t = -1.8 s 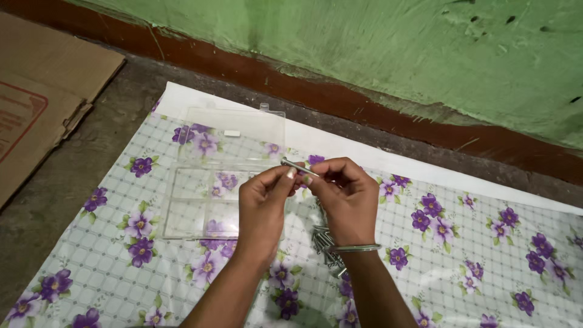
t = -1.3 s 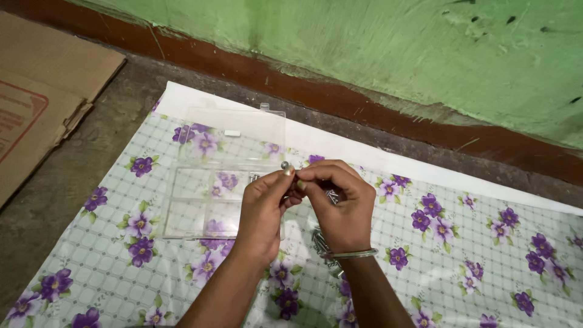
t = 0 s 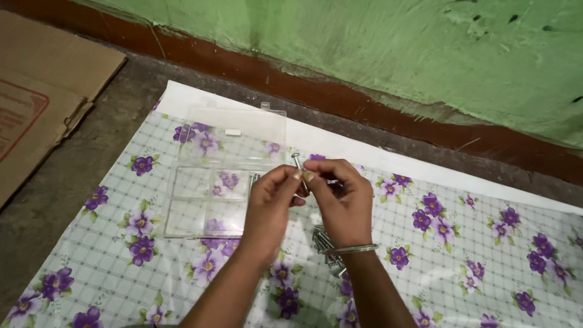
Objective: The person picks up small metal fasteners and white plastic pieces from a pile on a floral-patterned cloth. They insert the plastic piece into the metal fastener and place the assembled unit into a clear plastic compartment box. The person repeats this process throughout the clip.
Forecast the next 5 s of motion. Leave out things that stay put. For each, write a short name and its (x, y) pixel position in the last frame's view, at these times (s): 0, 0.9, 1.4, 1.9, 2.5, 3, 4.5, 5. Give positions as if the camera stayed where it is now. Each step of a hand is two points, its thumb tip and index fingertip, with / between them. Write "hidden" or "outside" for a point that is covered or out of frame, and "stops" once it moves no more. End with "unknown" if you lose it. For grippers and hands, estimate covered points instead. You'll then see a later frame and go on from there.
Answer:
silver round-head bolt: (301, 170) (308, 176) (308, 177) (304, 174) (289, 173) (275, 173) (271, 183) (271, 183)
left hand: (297, 174)/(307, 181) (303, 182)/(305, 174) (303, 180)/(305, 177) (307, 184)/(305, 182) (263, 190)/(275, 181) (269, 199)/(272, 187) (309, 223)/(311, 213) (313, 203)/(313, 208)
right hand: (311, 175)/(308, 168) (307, 181)/(307, 173) (307, 181)/(307, 172) (305, 181)/(306, 177) (289, 172)/(291, 158) (278, 174)/(277, 170) (324, 221)/(325, 225) (322, 211)/(322, 206)

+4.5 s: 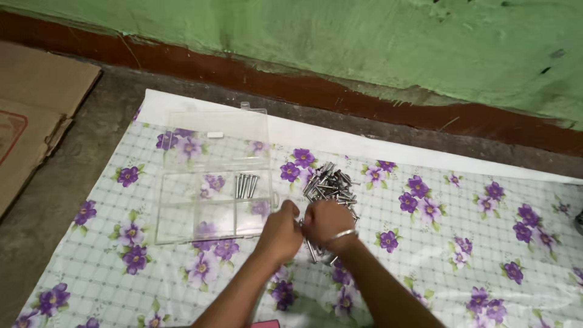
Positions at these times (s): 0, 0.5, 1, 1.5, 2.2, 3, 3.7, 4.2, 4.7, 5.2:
silver round-head bolt: hidden (293, 200) (274, 199) (283, 189) (283, 188) (285, 192) (286, 192) (287, 192) (287, 192) (284, 188)
left hand: (294, 221)/(294, 211) (289, 202)/(290, 206) (276, 205)/(274, 200) (281, 194)/(278, 191) (278, 193)/(275, 192) (282, 195)/(275, 193) (280, 194)/(279, 191) stops
right hand: (308, 218)/(310, 222) (299, 208)/(299, 203) (286, 211)/(281, 202) (288, 200)/(287, 193) stops

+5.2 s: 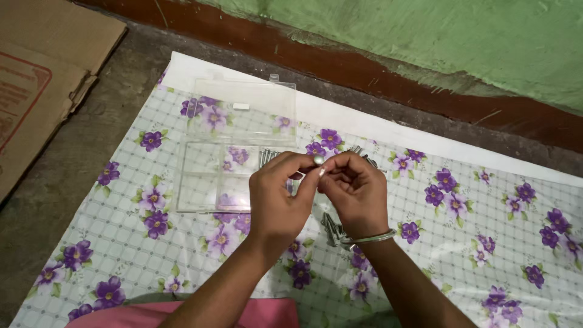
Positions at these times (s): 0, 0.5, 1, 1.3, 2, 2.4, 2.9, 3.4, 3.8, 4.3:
silver round-head bolt: (320, 164) (313, 156) (311, 156) (311, 154) (306, 161) (306, 160) (305, 158) (305, 159) (308, 160) (308, 162)
left hand: (317, 169)/(316, 164) (311, 164)/(315, 155) (309, 158)/(319, 162) (309, 158)/(319, 159) (300, 158)/(309, 167) (299, 159)/(308, 168) (292, 157)/(297, 163) (298, 161)/(304, 156) (310, 165)/(311, 155) (311, 168)/(313, 155)
right hand: (320, 176)/(324, 169) (319, 178)/(320, 169) (323, 171)/(326, 163) (323, 170)/(327, 162) (318, 173)/(318, 163) (319, 171)/(318, 162) (324, 167)/(323, 158) (327, 164)/(326, 157) (325, 164)/(323, 158) (325, 164)/(322, 159)

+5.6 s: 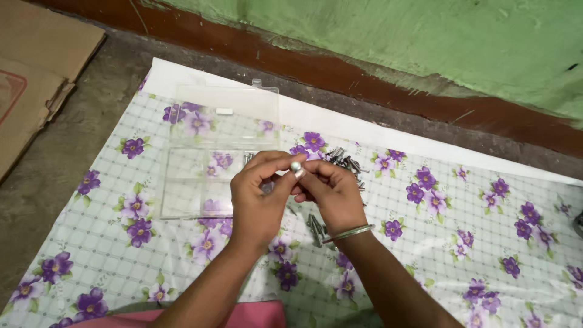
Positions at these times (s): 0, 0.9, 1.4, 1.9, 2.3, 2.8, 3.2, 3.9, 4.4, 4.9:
silver round-head bolt: (297, 169) (289, 156) (286, 155) (272, 144) (264, 153) (268, 161) (266, 167) (268, 164) (267, 171) (267, 171)
left hand: (293, 174)/(302, 156) (296, 166)/(299, 155) (289, 163)/(297, 151) (268, 156)/(272, 139) (261, 171)/(265, 139) (265, 186)/(259, 142) (263, 185)/(255, 145) (263, 188)/(255, 148) (281, 200)/(296, 187) (301, 215)/(309, 187)
right hand: (303, 173)/(295, 172) (300, 177)/(297, 175) (295, 176)/(296, 172) (275, 152)/(276, 145) (267, 152)/(268, 151) (272, 159)/(276, 149) (272, 161)/(276, 150) (277, 173)/(273, 152) (310, 179)/(310, 178) (307, 201)/(321, 192)

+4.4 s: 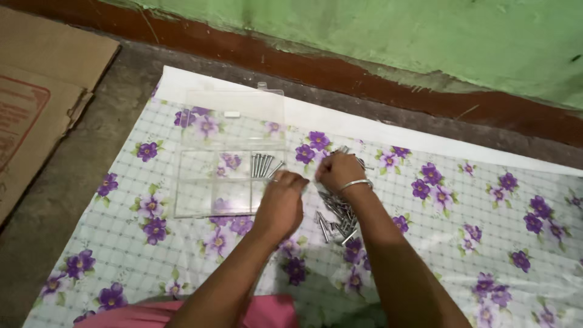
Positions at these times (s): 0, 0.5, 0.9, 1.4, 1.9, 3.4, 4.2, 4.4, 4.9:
silver round-head bolt: hidden hidden hidden (302, 175) (301, 169) (301, 165) stops
left hand: (293, 196)/(306, 182) (311, 210)/(318, 183) (315, 201)/(312, 177) (293, 174)/(295, 166) (301, 173)/(302, 166) (299, 166)/(297, 164) (298, 167)/(294, 165) (299, 166)/(295, 165) (300, 164)/(298, 162)
right hand: (319, 175)/(320, 175) (317, 196)/(330, 188) (317, 183)/(325, 182) (314, 177)/(311, 174) (307, 173)/(302, 169) (303, 169)/(297, 162) stops

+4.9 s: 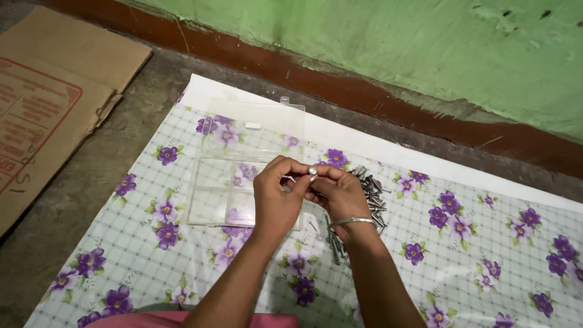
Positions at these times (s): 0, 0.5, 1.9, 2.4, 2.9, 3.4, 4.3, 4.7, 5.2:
left hand: (310, 175)/(308, 172) (309, 173)/(309, 166) (308, 171)/(308, 160) (308, 170)/(307, 160) (309, 170)/(307, 163) (309, 172)/(307, 165) (310, 176)/(309, 169) (306, 172)/(307, 166) (305, 174)/(305, 166)
right hand: (312, 179)/(308, 172) (312, 178)/(307, 177) (310, 180)/(307, 176) (311, 178)/(307, 174) (309, 178)/(307, 174) (311, 177)/(308, 171) (317, 167)/(318, 157) stops

